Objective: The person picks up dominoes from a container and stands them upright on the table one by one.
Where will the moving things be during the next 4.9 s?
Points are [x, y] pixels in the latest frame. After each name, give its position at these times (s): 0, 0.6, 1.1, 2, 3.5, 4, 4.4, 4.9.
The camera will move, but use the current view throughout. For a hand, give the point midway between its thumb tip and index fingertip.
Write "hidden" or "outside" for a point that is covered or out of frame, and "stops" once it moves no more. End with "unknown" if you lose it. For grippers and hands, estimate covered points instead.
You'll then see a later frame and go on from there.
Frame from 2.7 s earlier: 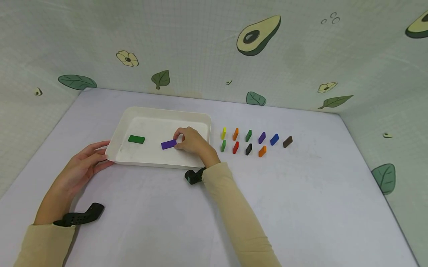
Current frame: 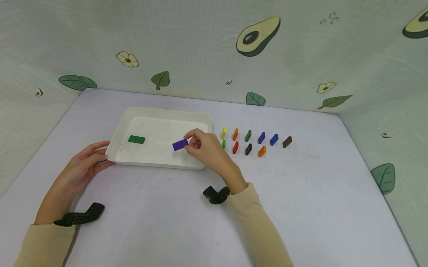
purple domino: [181, 145] [194, 144] [211, 141] [254, 134] [280, 147] [277, 152] stops
right hand: [185, 145] [199, 144] [218, 142] [262, 133] [286, 145] [283, 149] stops

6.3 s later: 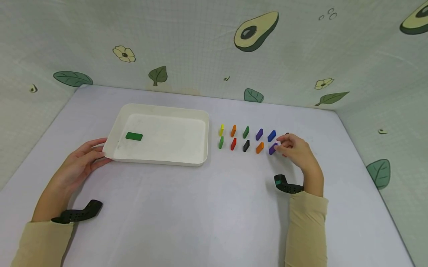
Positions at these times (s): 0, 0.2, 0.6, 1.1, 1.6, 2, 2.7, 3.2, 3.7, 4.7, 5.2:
right hand: [280, 145] [279, 142] [269, 136] [244, 137] [211, 143] [184, 145] [146, 142] [137, 140] stops

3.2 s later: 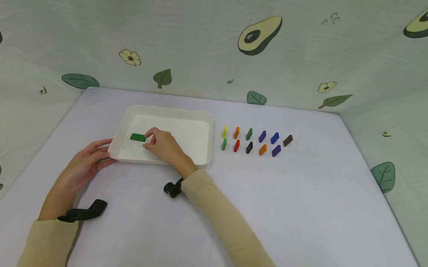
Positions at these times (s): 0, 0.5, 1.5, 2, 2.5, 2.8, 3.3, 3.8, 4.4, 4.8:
green domino: [138, 137] [138, 137] [139, 137] [139, 138] [139, 140] [140, 139] [146, 141] [163, 142] [192, 141] [216, 138]
right hand: [142, 141] [141, 138] [142, 140] [142, 140] [143, 140] [143, 139] [150, 142] [168, 142] [198, 142] [223, 139]

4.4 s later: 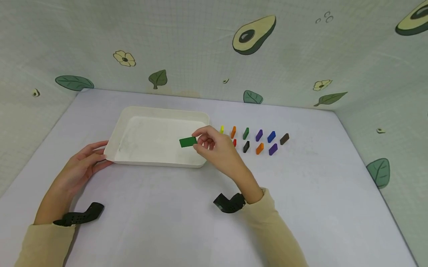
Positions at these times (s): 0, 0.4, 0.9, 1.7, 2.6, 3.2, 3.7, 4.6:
green domino: [188, 142] [212, 138] [240, 130] [286, 127] [292, 141] [287, 149] stops
right hand: [194, 142] [219, 139] [249, 130] [298, 124] [302, 138] [295, 146] stops

